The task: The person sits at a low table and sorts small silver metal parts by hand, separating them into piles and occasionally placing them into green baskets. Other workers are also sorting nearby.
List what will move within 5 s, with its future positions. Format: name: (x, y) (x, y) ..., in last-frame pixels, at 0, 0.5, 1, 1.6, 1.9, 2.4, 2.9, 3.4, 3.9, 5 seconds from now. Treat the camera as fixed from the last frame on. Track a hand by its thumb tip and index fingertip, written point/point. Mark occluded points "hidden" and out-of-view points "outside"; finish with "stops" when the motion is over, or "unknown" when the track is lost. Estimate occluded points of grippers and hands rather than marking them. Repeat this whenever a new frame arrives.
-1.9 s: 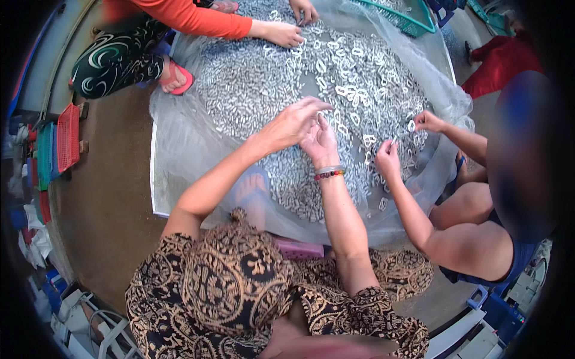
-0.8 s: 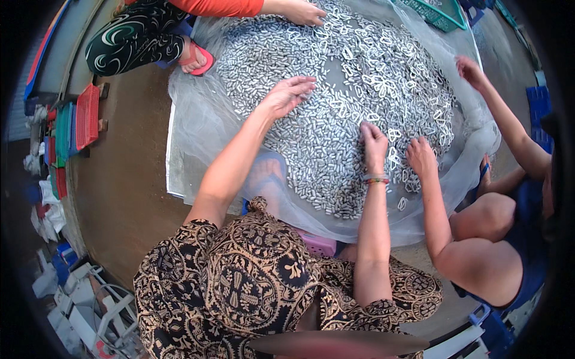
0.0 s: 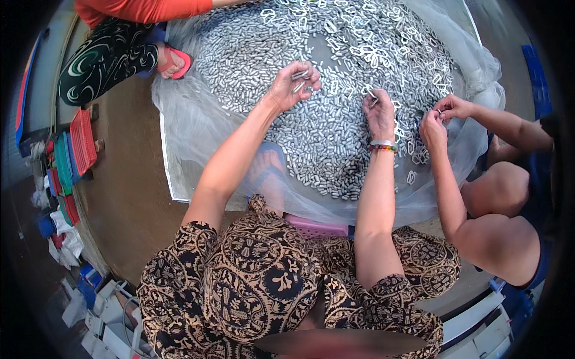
bunch of silver metal oval rings: (371, 97) (352, 95) (385, 109) (358, 88) (394, 111) (365, 94) (389, 104) (370, 108) (349, 102) (330, 93)
bunch of silver metal oval rings: (300, 80) hidden hidden (309, 57) (307, 58) (303, 59) hidden hidden hidden hidden
left hand: (306, 63)/(308, 74) (338, 83)/(330, 78) (348, 78)/(336, 73) (306, 37)/(320, 55) (349, 82)/(346, 80) (308, 44)/(316, 43) (332, 78)/(339, 70) (329, 74)/(329, 72) (325, 66)/(318, 61) (325, 73)/(325, 75)
right hand: (377, 89)/(375, 90) (344, 93)/(352, 93) (387, 100)/(389, 102) (354, 90)/(354, 88) (398, 105)/(399, 104) (362, 96)/(368, 89) (396, 100)/(396, 96) (371, 95)/(368, 95) (360, 89)/(348, 77) (332, 91)/(328, 78)

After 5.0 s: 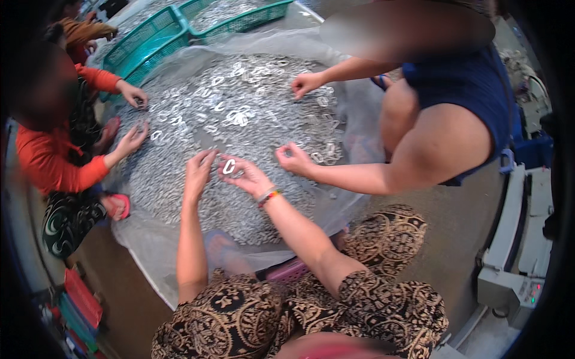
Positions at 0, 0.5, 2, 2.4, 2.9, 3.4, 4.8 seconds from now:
left hand: (214, 156)/(217, 157) (222, 153)/(225, 152) (296, 209)/(303, 196) (235, 175)/(230, 164) (225, 180)/(223, 166) (229, 157)/(231, 147) (233, 153)/(230, 147)
right hand: (229, 165)/(222, 157) (233, 156)/(225, 156) (234, 85)/(222, 85) (268, 184)/(269, 182) (259, 183)/(255, 184) (274, 177)/(272, 169) (265, 169)/(263, 162)

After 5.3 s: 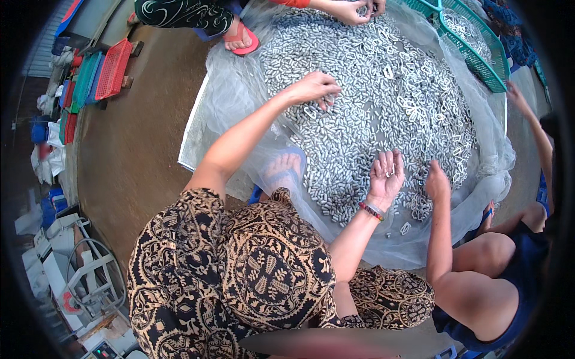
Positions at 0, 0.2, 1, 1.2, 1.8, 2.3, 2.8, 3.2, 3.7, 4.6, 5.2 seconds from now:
bunch of silver metal oval rings: (388, 171) (389, 171) (392, 176) (412, 161) hidden hidden hidden (431, 163) (417, 164) (430, 175) (433, 195)
bunch of silver metal oval rings: (327, 99) (307, 108) hidden hidden (350, 89) (353, 93) (355, 96) (357, 98) (358, 112) (359, 134) (373, 155)
left hand: (338, 89)/(336, 94) (309, 109)/(306, 106) (306, 72)/(303, 73) (321, 89)/(317, 84) (351, 71)/(352, 82) (373, 119)/(369, 112) (369, 124)/(368, 121) (362, 86)/(367, 89) (361, 140)/(360, 132) (370, 137)/(371, 137) (375, 165)/(369, 157)
right hand: (401, 156)/(399, 154) (400, 158)/(399, 148) (404, 164)/(403, 156) (421, 142)/(421, 135) (399, 144)/(412, 135) (372, 144)/(373, 141) (399, 140)/(388, 135) (432, 158)/(438, 140) (407, 161)/(409, 163) (438, 168)/(421, 169) (446, 187)/(441, 182)

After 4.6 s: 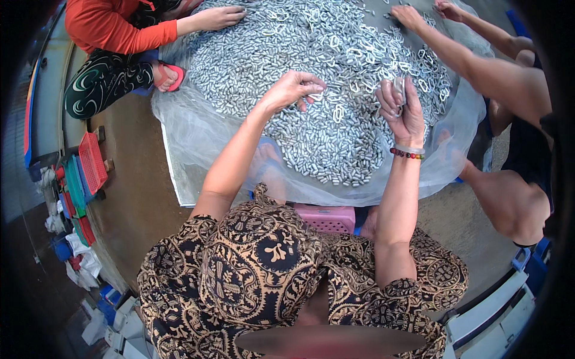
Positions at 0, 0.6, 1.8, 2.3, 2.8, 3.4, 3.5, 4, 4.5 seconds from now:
bunch of silver metal oval rings: (398, 93) (419, 111) (373, 133) (364, 113) (401, 117) (383, 128) (383, 128) (369, 110) (392, 116)
bunch of silver metal oval rings: (310, 93) (337, 104) hidden (299, 93) hidden hidden hidden (302, 83) hidden
left hand: (321, 90)/(323, 89) (344, 113)/(336, 109) (332, 100)/(327, 96) (311, 77)/(308, 82) (327, 88)/(325, 85) (322, 97)/(319, 94) (325, 98)/(323, 96) (310, 64)/(315, 68) (323, 103)/(325, 101)
right hand: (402, 81)/(386, 93) (428, 96)/(420, 93) (371, 119)/(365, 109) (361, 119)/(367, 110) (394, 110)/(390, 105) (386, 110)/(382, 109) (388, 110)/(383, 106) (370, 95)/(365, 89) (398, 104)/(392, 102)

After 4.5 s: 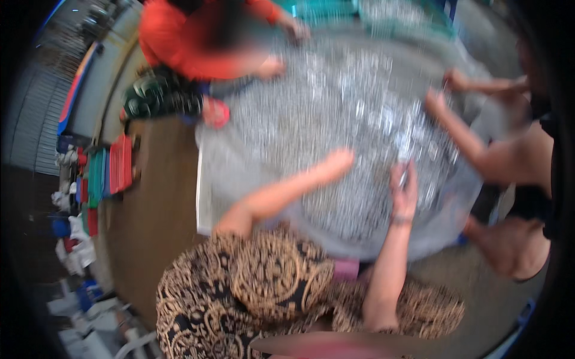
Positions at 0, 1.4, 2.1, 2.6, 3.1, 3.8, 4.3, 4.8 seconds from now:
bunch of silver metal oval rings: (402, 177) (397, 179) (377, 183) (388, 180) (400, 176) (386, 174) (391, 179) (376, 174)
bunch of silver metal oval rings: hidden (336, 146) (339, 139) (356, 156) (332, 142) hidden hidden hidden
left hand: (345, 164)/(347, 162) (344, 139)/(338, 141) (346, 130)/(342, 137) (356, 161)/(358, 153) (338, 123)/(346, 133) (350, 149)/(344, 138) (351, 133)/(350, 129) (357, 146)/(354, 138)
right hand: (407, 166)/(403, 165) (400, 174)/(402, 171) (372, 175)/(372, 176) (369, 170)/(370, 168) (411, 166)/(400, 160) (401, 163)/(385, 148) (400, 163)/(391, 153) (390, 165)/(381, 148)

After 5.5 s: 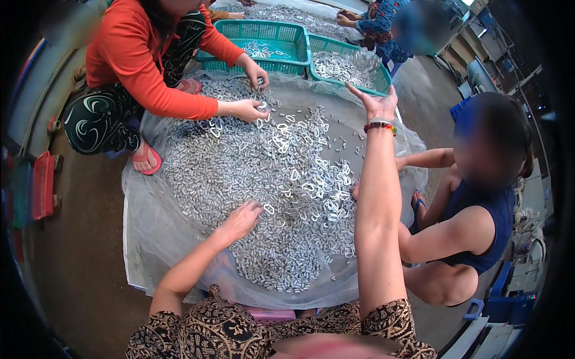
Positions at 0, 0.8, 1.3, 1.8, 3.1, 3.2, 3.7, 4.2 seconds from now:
left hand: (258, 219)/(263, 209) (268, 213)/(268, 207) (280, 217)/(282, 211) (278, 220)/(280, 216) (273, 206)/(271, 208) (279, 206)/(279, 209) (288, 216)/(283, 212) (277, 222)/(273, 221)
right hand: (386, 80)/(372, 78) (294, 226)/(297, 205) (308, 235)/(309, 221) (295, 246)/(305, 223) (298, 233)/(300, 230) (303, 228)/(303, 228) (304, 231)/(305, 237) (322, 228)/(313, 224)

